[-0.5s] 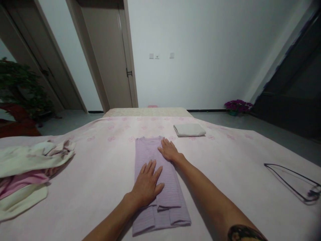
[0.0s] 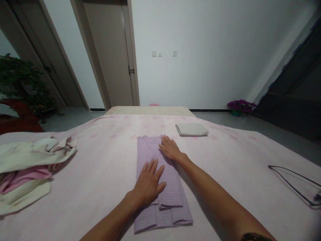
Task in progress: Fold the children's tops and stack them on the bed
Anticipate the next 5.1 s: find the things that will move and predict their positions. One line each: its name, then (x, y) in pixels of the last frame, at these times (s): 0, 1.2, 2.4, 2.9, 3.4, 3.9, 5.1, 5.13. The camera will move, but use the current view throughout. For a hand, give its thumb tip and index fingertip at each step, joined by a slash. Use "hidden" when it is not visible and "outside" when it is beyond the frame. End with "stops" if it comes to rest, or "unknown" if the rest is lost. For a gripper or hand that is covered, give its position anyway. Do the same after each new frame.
left hand: (164, 184)/(164, 167) (158, 200)/(160, 199) (158, 203)/(160, 203) (163, 168)/(164, 164) (164, 166)/(159, 152) (162, 183)/(160, 165) (134, 196)/(143, 192) (134, 195)/(143, 192)
right hand: (160, 145)/(162, 138) (163, 157)/(159, 154) (159, 151)/(157, 145) (168, 147)/(165, 142) (161, 147)/(162, 139) (159, 157)/(159, 147) (182, 193)/(173, 189) (181, 194)/(173, 190)

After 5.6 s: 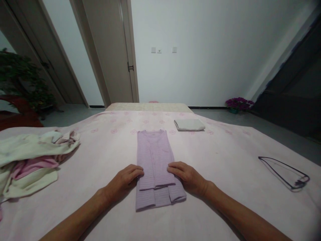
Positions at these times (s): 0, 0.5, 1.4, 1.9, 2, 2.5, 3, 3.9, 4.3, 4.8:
lilac ribbed children's top: (156, 165) (157, 170) (153, 155) (154, 154) (154, 154) (154, 155) (153, 155) (155, 159) (153, 149) (152, 150)
left hand: (138, 177)/(145, 175) (138, 184)/(143, 182) (141, 159)/(139, 163) (152, 165)/(152, 153) (153, 167)/(152, 153) (136, 180)/(142, 159) (135, 174)/(145, 159) (138, 164)/(143, 157) (140, 150)/(140, 150) (138, 147)/(131, 141)
right hand: (175, 178)/(168, 170) (177, 185)/(168, 178) unknown

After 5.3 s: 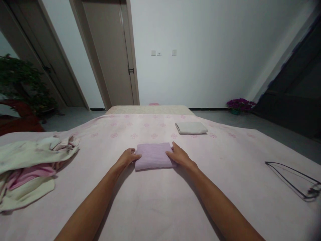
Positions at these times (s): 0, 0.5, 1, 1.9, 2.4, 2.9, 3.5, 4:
lilac ribbed children's top: (154, 156) (156, 157) (157, 169) (156, 170) (156, 170) (156, 170) (154, 169) (166, 149)
right hand: (167, 152)/(170, 147) (175, 159)/(172, 153) (183, 159)/(179, 158) (174, 161)/(176, 161) (176, 167)/(175, 160) (178, 179)/(168, 175) (156, 189)/(155, 167) (174, 149)/(169, 145)

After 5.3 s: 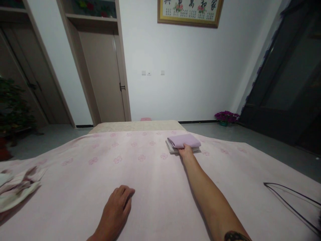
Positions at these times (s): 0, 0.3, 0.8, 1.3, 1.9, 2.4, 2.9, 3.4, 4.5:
left hand: (129, 199)/(134, 193) (129, 199)/(135, 193) (129, 199)/(135, 193) (127, 199)/(134, 194) (125, 204)/(133, 198) (77, 187)/(83, 177) outside outside outside/(71, 226)
right hand: (184, 142)/(184, 140) (181, 140)/(180, 141) (177, 144)/(177, 139) (177, 145)/(177, 142) (161, 190)/(160, 178) (163, 190)/(161, 179) (163, 189)/(161, 179) (164, 189)/(161, 180) (157, 211)/(153, 200)

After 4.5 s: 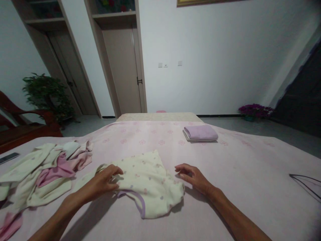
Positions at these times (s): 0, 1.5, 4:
cream patterned top with purple collar: (143, 182) (154, 197) (154, 178)
left hand: (115, 185)/(121, 175) (162, 191)/(166, 182) (131, 130)/(126, 134)
right hand: (180, 176)/(176, 170) (179, 173)/(177, 171) (209, 123)/(207, 126)

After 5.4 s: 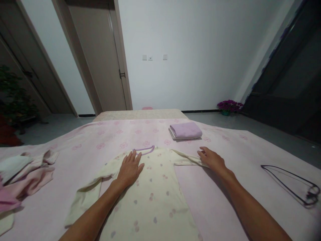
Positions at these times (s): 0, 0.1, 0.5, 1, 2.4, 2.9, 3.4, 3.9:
right hand: (201, 151)/(201, 148) (198, 152)/(199, 149) (199, 170)/(194, 160) (204, 147)/(203, 148) (193, 164)/(187, 159) (193, 166)/(186, 164) (192, 167)/(184, 164) (188, 160)/(184, 158)

